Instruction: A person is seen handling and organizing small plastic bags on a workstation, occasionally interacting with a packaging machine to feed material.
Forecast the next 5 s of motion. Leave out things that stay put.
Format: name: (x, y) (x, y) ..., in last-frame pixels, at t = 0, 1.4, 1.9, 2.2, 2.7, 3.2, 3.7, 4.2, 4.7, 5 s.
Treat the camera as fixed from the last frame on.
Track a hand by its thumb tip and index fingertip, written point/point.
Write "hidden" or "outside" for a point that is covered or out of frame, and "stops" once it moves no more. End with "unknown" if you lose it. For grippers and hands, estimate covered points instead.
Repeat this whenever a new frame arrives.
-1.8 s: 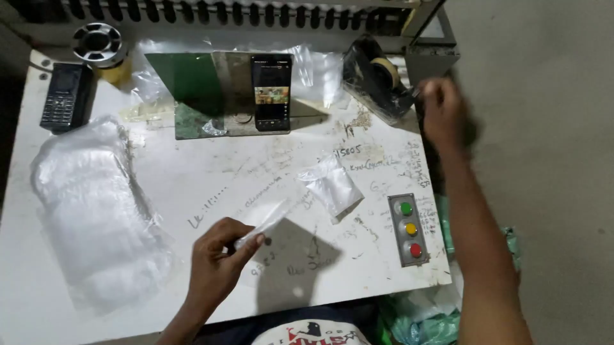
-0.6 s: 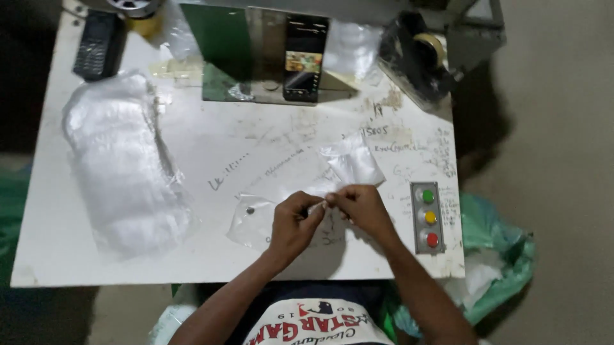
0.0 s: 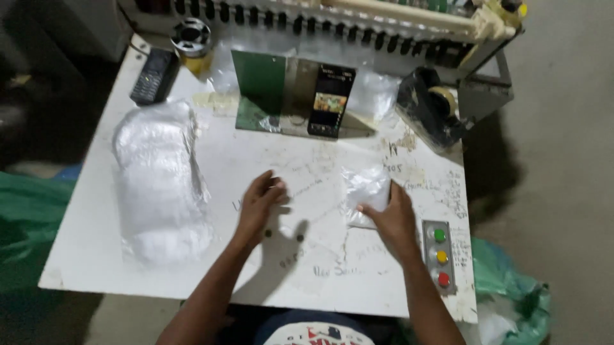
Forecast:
small packet of folded plastic bags: (366, 196) (313, 171) stops
bundle of clear plastic bags: (223, 69) (192, 126) (271, 272) (304, 254) (314, 225) (296, 233) (290, 228) (308, 246) (377, 241) (367, 259)
bundle of clear plastic bags: (376, 94) (395, 169) (396, 182) stops
single transparent plastic bag: hidden hidden hidden hidden hidden hidden hidden hidden (285, 254) (311, 255)
left hand: (284, 183)/(272, 172) (180, 139)/(159, 150) (258, 260)/(261, 237) (261, 197)/(274, 206) (297, 237)/(289, 224) (283, 240)/(273, 225) (275, 246)/(257, 228) (212, 225)/(199, 213) (266, 236)/(270, 219) (286, 221)/(305, 227)
right hand: (356, 208)/(386, 185) (380, 223)/(381, 175) (279, 235)/(277, 227) (362, 215)/(318, 228) (340, 218)/(331, 195) (309, 284)/(332, 216) (290, 241)/(292, 222) (315, 256)/(319, 229) (382, 248)/(392, 232) (370, 267)/(375, 250)

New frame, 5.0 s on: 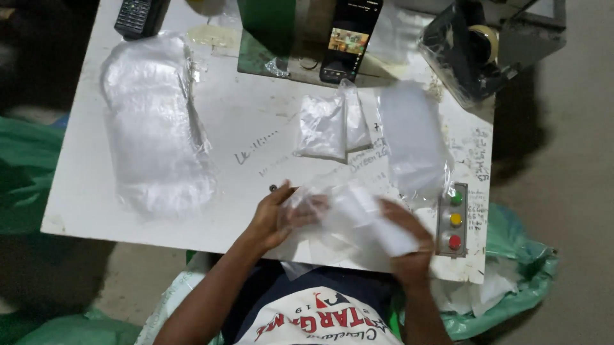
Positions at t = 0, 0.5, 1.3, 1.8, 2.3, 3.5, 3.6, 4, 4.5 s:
bundle of clear plastic bags: (376, 222) (369, 212) (322, 219) (340, 216) (338, 196) (296, 195) (288, 198) (292, 193) (290, 191)
single transparent plastic bag: (317, 216) (311, 204) (310, 197) (324, 225) (327, 186) (296, 195) (288, 198) (292, 193) (294, 192)
left hand: (291, 180)/(311, 187) (284, 202)/(280, 202) (297, 210)/(288, 207) (300, 209)/(292, 204) (306, 196)/(320, 186) (316, 229)/(319, 223) (301, 216)/(304, 184) (292, 193)/(292, 167) (306, 242)/(305, 237)
right hand: (379, 231)/(386, 215) (374, 220)/(383, 190) (333, 221)/(333, 205) (353, 218)/(349, 208) (339, 192)/(338, 178) (321, 198)/(315, 195) (309, 190)/(298, 191) (299, 204)/(293, 183) (409, 140)/(444, 130)

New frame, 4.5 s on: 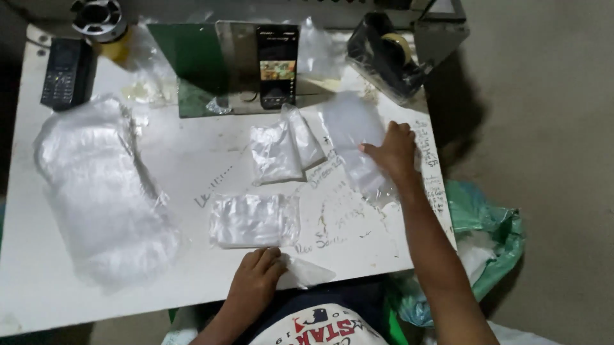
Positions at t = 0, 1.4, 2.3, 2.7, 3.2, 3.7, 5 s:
bundle of clear plastic bags: (359, 144) (357, 194) (351, 212) (352, 211) (345, 234) (421, 229) (359, 217)
single transparent plastic bag: hidden hidden hidden hidden (133, 236) (361, 217) (353, 210)
left hand: (283, 267)/(282, 262) (333, 204)/(324, 214) (348, 201)/(348, 196) (247, 217)/(228, 200) (130, 246)/(130, 246) (319, 190)/(341, 202) (335, 215)/(342, 204)
right hand: (360, 146)/(389, 130) (378, 217)/(376, 209) (341, 224)/(368, 187) (352, 218)/(363, 196) (339, 234)/(339, 220) (412, 230)/(426, 220) (358, 238)/(362, 223)

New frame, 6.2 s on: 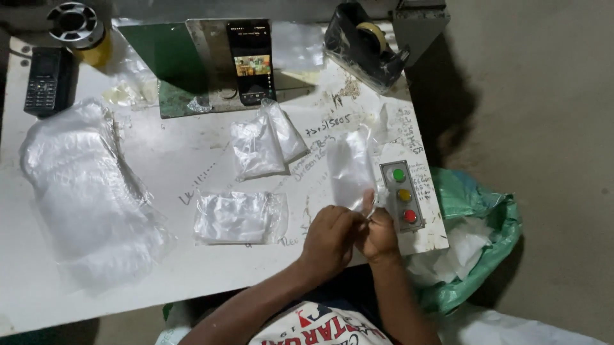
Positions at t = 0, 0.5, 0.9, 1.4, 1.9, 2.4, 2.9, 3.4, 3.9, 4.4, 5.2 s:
bundle of clear plastic bags: (235, 218) (235, 218) (235, 218) (235, 218) (235, 218) (235, 218) (235, 218) (235, 218) (235, 218) (228, 215) (274, 246)
bundle of clear plastic bags: (352, 172) (311, 209) (315, 201) (355, 206) (318, 237) (325, 250) (291, 192) (285, 184) (294, 190) (312, 177) (312, 177)
single transparent plastic bag: (241, 218) (241, 218) (241, 218) (241, 218) (241, 218) (241, 218) (241, 218) (241, 218) (241, 218) (231, 214) (274, 246)
single transparent plastic bag: (352, 172) (311, 209) (315, 201) (355, 206) (318, 237) (325, 250) (291, 192) (285, 184) (294, 190) (312, 177) (312, 177)
left hand: (357, 223)/(361, 218) (315, 224)/(312, 197) (311, 210)/(307, 179) (331, 210)/(333, 210) (311, 218)/(307, 208) (317, 230)/(313, 224) (284, 207)/(284, 201) (289, 201)/(286, 194) (312, 198)/(311, 198) (268, 237)/(257, 211) (262, 223)/(257, 218)
right hand: (367, 188)/(359, 214) (361, 161)/(365, 159) (284, 191)/(292, 154) (337, 229)/(341, 196) (323, 217)/(322, 205) (331, 220)/(336, 226) (422, 56)/(420, 62) (415, 58)/(413, 63) (313, 188)/(319, 197) (332, 188)/(339, 170) (271, 221)/(263, 204)

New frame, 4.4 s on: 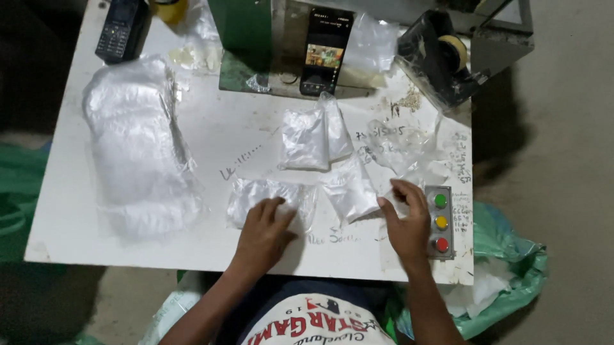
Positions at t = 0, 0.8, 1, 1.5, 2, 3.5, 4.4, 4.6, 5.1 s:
bundle of clear plastic bags: (269, 203) (303, 243) (305, 251) (301, 256) (278, 202) (320, 188) stops
bundle of clear plastic bags: (201, 27) (201, 27) (201, 27) (201, 27) (201, 27) (217, 7) (170, 42) (226, 164) (270, 211)
bundle of clear plastic bags: (372, 43) (372, 43) (372, 43) (372, 43) (372, 43) (366, 34) (395, 164) (404, 171) (404, 171)
single transparent plastic bag: (272, 203) (303, 243) (305, 251) (301, 256) (278, 202) (320, 188) stops
left hand: (299, 232)/(294, 205) (294, 216)/(290, 210) (294, 230)/(294, 218) (299, 240)/(294, 244) (272, 218)/(269, 205) outside/(203, 17) (175, 63)/(144, 48) (217, 173)/(210, 146) (217, 187)/(236, 199)
right hand: (375, 202)/(387, 185) (304, 218)/(300, 199) (308, 226)/(305, 220) (327, 237)/(326, 232) (481, 57)/(470, 75) (358, 39)/(390, 45) (393, 224)/(397, 167) (345, 226)/(340, 169) (279, 199)/(277, 200)

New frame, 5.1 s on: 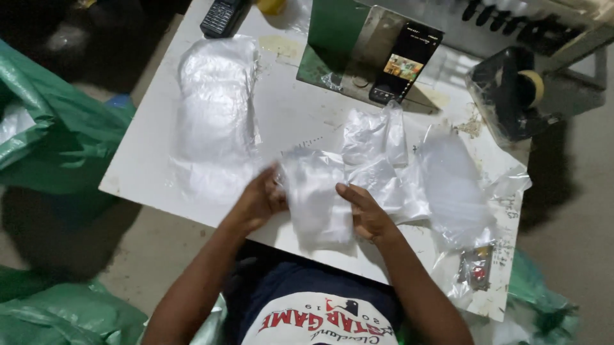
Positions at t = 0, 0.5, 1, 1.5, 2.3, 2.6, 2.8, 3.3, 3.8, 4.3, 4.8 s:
bundle of clear plastic bags: (317, 198) (312, 179) (302, 187) (308, 191) (334, 226) (387, 219) (393, 219) (350, 215) (341, 216) (329, 228) (354, 206)
single transparent plastic bag: hidden hidden hidden hidden (211, 135) (240, 166) (308, 212) (308, 197) (324, 193) (323, 207) (349, 180)
left hand: (279, 163)/(291, 179) (312, 171)/(304, 166) (291, 204)/(284, 192) (289, 183)/(262, 168) (203, 168)/(197, 169) (256, 178)/(259, 173) (297, 182)/(311, 191) (284, 188)/(287, 193) (303, 195)/(306, 191) (307, 200)/(301, 208) (331, 200)/(341, 193)
right hand: (332, 187)/(327, 189) (311, 175)/(315, 167) (322, 214)/(332, 185) (317, 206)/(311, 190) (334, 229)/(338, 204) (394, 220)/(394, 202) (404, 226)/(394, 199) (361, 225)/(349, 195) (350, 216)/(346, 197) (336, 227)/(332, 207) (355, 208)/(354, 193)

